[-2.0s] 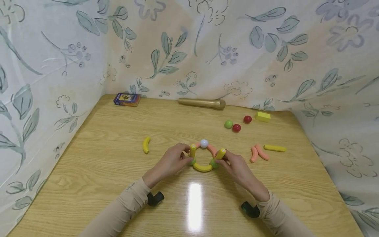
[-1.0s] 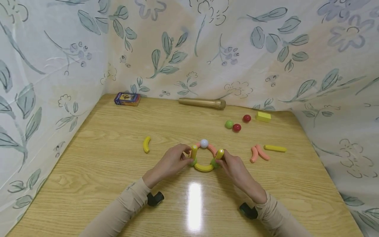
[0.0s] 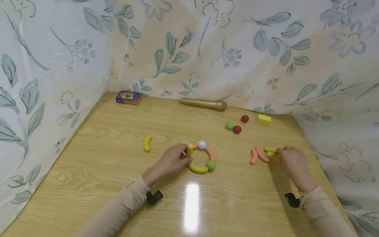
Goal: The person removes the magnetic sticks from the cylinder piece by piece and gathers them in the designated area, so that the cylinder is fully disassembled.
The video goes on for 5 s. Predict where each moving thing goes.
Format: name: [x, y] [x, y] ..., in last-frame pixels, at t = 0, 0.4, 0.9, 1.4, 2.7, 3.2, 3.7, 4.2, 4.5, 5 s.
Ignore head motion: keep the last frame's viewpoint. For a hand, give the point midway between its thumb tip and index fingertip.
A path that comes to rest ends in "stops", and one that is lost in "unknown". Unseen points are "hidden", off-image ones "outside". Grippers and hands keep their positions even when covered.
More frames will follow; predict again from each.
straight yellow magnetic stick: [189, 151] [190, 152] [194, 152] [194, 149] [176, 138] [182, 141] [196, 152] [206, 162] [214, 163] [218, 165]
green magnetic ball: [190, 163] [191, 163] [192, 163] [192, 162] [193, 162] [193, 162] [194, 164] [202, 176] [212, 176] [213, 175]
green magnetic ball: [211, 165] [211, 165] [213, 165] [212, 164] [214, 165] [214, 165] [215, 165] [211, 154] [206, 152] [203, 153]
white magnetic ball: [202, 145] [202, 145] [205, 144] [205, 144] [205, 144] [205, 144] [205, 144] [189, 152] [190, 158] [191, 169]
curved pink magnetic stick: [195, 147] [195, 147] [198, 147] [198, 148] [198, 148] [198, 148] [198, 148] [199, 161] [200, 168] [200, 179]
curved pink magnetic stick: [211, 153] [211, 153] [213, 151] [213, 150] [213, 150] [213, 150] [213, 150] [200, 149] [196, 152] [194, 155]
curved yellow magnetic stick: [198, 170] [198, 170] [202, 170] [203, 169] [203, 169] [203, 169] [203, 169] [211, 167] [211, 164] [211, 158]
left hand: [192, 159] [191, 158] [195, 160] [193, 157] [175, 146] [182, 150] [196, 160] [204, 171] [205, 170] [193, 171]
right hand: [281, 154] [271, 155] [213, 166] [214, 166] [216, 166] [216, 166] [217, 166] [216, 158] [217, 160] [214, 174]

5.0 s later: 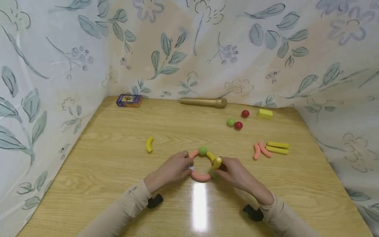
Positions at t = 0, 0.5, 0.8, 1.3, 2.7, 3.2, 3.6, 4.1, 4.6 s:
straight yellow magnetic stick: [217, 163] [220, 159] [266, 147] [276, 153] [280, 153] stops
green magnetic ball: [214, 173] [215, 171] [213, 170] [213, 170] [219, 163] [218, 168] [199, 179] stops
green magnetic ball: [203, 151] [201, 151] [200, 151] [200, 151] [201, 147] [207, 147] [213, 167] [222, 193] [220, 190]
white magnetic ball: [191, 168] [191, 169] [190, 168] [190, 168] hidden [193, 162] [210, 158] [218, 166] [215, 163]
curved pink magnetic stick: [201, 178] [202, 177] [201, 177] [201, 177] [206, 175] [200, 173] [199, 165] [208, 166] [205, 163]
curved pink magnetic stick: [194, 154] [193, 154] [192, 154] [192, 153] [195, 151] [197, 150] [218, 161] [227, 184] [224, 181]
curved yellow magnetic stick: [211, 156] [211, 156] [210, 157] [210, 157] [212, 151] [217, 154] [211, 187] [206, 192] [205, 191]
left hand: [194, 170] [194, 171] [193, 171] [193, 170] [201, 171] [195, 164] [199, 158] [203, 170] [202, 167]
right hand: [215, 172] [221, 165] [267, 152] [281, 155] [220, 164] [220, 170] [217, 174] [218, 167] [215, 165]

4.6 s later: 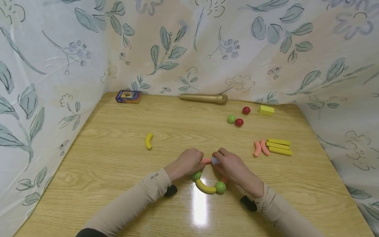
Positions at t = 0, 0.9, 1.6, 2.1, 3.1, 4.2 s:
green magnetic ball: [197, 174] [194, 173] [198, 172] [211, 172] [217, 169] [207, 169]
green magnetic ball: [220, 187] [220, 182] [221, 170] [226, 154] [228, 152] [225, 157]
white magnetic ball: [215, 161] [218, 157] [210, 146] [204, 144] [206, 142] [206, 142]
curved pink magnetic stick: [205, 161] [200, 159] [196, 159] [204, 169] [155, 136] [155, 143]
curved pink magnetic stick: [224, 178] [224, 174] [219, 153] [216, 146] [219, 143] [218, 146]
curved yellow magnetic stick: [205, 188] [204, 186] [211, 177] [217, 171] [231, 158] [212, 172]
left hand: [202, 164] [199, 160] [196, 158] [206, 169] [155, 148] [209, 173]
right hand: [215, 162] [219, 156] [221, 171] [212, 173] [216, 171] [215, 174]

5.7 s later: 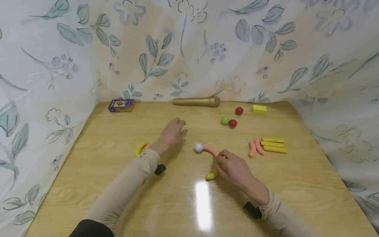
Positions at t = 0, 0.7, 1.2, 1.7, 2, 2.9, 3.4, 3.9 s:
white magnetic ball: [198, 147] [192, 160] [189, 145] [195, 121] [191, 120] [173, 117] stops
curved pink magnetic stick: [210, 150] [207, 160] [209, 158] [210, 160] [210, 161] [204, 165] hidden hidden
curved yellow magnetic stick: [213, 175] [213, 189] [219, 187] [223, 190] [224, 188] hidden hidden hidden
left hand: [188, 129] [199, 159] [194, 146] [194, 123] [194, 127] [204, 166] [171, 152] unknown

